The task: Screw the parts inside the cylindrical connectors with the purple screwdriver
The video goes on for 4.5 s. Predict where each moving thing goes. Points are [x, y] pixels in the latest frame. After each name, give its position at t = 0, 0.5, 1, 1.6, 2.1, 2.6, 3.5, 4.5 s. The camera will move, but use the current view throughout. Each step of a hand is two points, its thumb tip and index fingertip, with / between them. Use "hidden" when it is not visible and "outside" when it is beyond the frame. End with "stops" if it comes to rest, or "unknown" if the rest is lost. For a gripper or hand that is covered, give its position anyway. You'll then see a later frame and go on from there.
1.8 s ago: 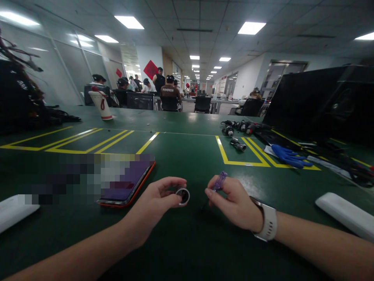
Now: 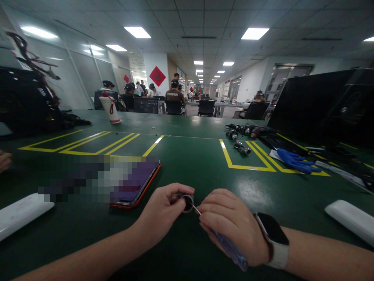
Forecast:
purple screwdriver: [223, 240] [223, 243] [226, 239] [218, 188] [242, 159] [249, 150] [202, 194] [202, 184]
cylindrical metal connector: [187, 203] [188, 204] [188, 203] [214, 180] [237, 156] stops
cylindrical metal connector: [243, 150] [243, 150] [243, 150] [243, 150] [242, 149] [242, 148] [189, 197] [190, 187]
left hand: [190, 200]/[197, 194] [190, 202]/[197, 195] [193, 201]/[198, 194] [200, 208]/[197, 184] [198, 211]/[198, 190] [196, 209]/[199, 192] [187, 206]/[196, 190] unknown
right hand: [205, 228]/[199, 231] [205, 227]/[199, 230] [212, 230]/[200, 229] [211, 187]/[209, 185] [240, 159]/[239, 155] [246, 148]/[248, 146] [190, 205]/[195, 193] [191, 185]/[190, 186]

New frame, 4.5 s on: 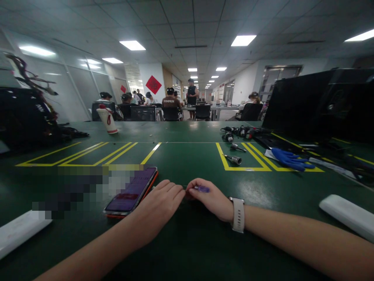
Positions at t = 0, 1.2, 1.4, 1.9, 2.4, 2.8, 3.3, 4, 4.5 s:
purple screwdriver: [199, 188] [200, 181] [199, 183] [207, 200] [206, 191] [200, 191] [198, 185] [200, 216] [197, 232]
cylindrical metal connector: [185, 192] [173, 192] [173, 194] [169, 195] [168, 195] [168, 197] [167, 195] [167, 198] [168, 203]
right hand: [188, 190]/[187, 191] [191, 179]/[194, 192] [188, 186]/[192, 196] [195, 198]/[188, 203] [193, 194]/[194, 206] [188, 195]/[191, 208] [190, 185]/[191, 197] [187, 214]/[179, 213] [183, 221]/[179, 222]

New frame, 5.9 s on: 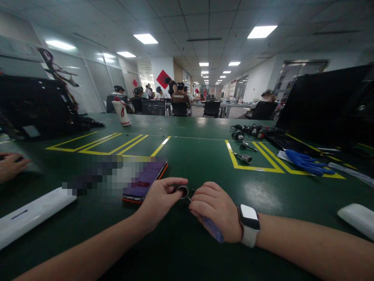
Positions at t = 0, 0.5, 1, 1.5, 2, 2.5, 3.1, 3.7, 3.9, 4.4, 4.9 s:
purple screwdriver: [207, 222] [209, 221] [208, 221] [207, 221] [207, 219] [217, 197] [208, 194] [212, 207] [208, 208] [206, 212] [217, 191]
right hand: [193, 216]/[190, 214] [194, 215]/[190, 214] [194, 214]/[189, 213] [193, 216]/[189, 214] [194, 216]/[189, 213] [201, 195]/[198, 205] [195, 197]/[197, 206] [198, 205]/[192, 208] [195, 205]/[189, 206] [193, 209]/[187, 209] [205, 188]/[202, 198]

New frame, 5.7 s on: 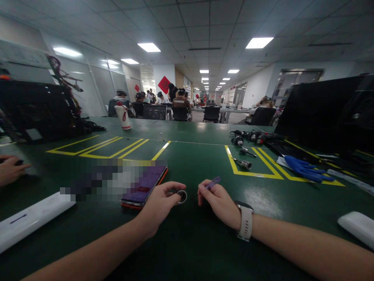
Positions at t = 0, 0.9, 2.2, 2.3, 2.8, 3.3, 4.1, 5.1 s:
purple screwdriver: [210, 186] [215, 198] [206, 210] [205, 210] [207, 212] [204, 214] [201, 199] [243, 161]
cylindrical metal connector: [181, 196] [181, 192] [184, 193] [184, 194] [183, 195] [183, 195] [199, 186] [245, 159]
left hand: [185, 195]/[188, 187] [184, 194]/[184, 183] [184, 193]/[187, 185] [184, 194]/[187, 185] [183, 195]/[188, 188] [182, 195]/[187, 188] [192, 205]/[191, 185] [188, 205]/[191, 189]
right hand: [198, 185]/[198, 196] [204, 196]/[196, 198] [194, 211]/[186, 206] [194, 211]/[186, 207] [194, 214]/[186, 208] [194, 214]/[186, 208] [201, 202]/[197, 198] [241, 160]/[242, 155]

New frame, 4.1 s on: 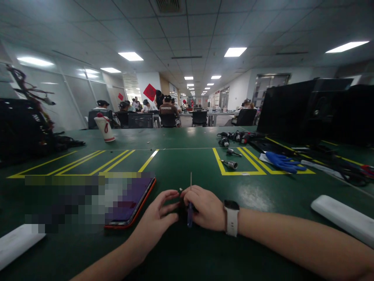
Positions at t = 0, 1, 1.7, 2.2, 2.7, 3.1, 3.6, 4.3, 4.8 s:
purple screwdriver: [190, 207] [230, 163] [228, 155] [226, 149] [192, 203] [206, 196] [208, 210] [208, 219] [205, 215]
cylindrical metal connector: [183, 195] [229, 161] [230, 164] stops
cylindrical metal connector: [234, 152] hidden hidden [216, 146] [161, 208] [167, 209] [163, 212] [177, 211] [175, 210]
left hand: [180, 215]/[179, 194] [177, 216]/[179, 199] [176, 215]/[180, 200] [180, 211]/[183, 201] [182, 210]/[183, 195] [179, 212]/[181, 197] [180, 207]/[176, 205] [184, 211]/[182, 212] [182, 211]/[181, 211]
right hand: [191, 210]/[186, 207] [227, 162]/[228, 157] unknown

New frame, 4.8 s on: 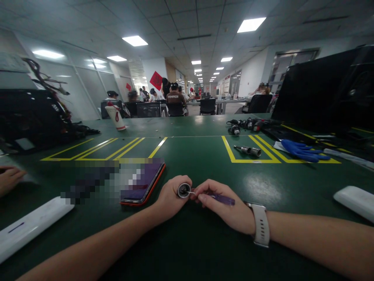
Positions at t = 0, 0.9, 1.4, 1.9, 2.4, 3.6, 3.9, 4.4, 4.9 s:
purple screwdriver: [214, 197] [216, 197] [215, 198] [214, 197] [216, 193] stops
right hand: [199, 197]/[194, 197] [200, 197]/[194, 196] [200, 198]/[194, 197] [200, 201]/[194, 201] [205, 192]/[193, 197] [206, 191]/[198, 195] stops

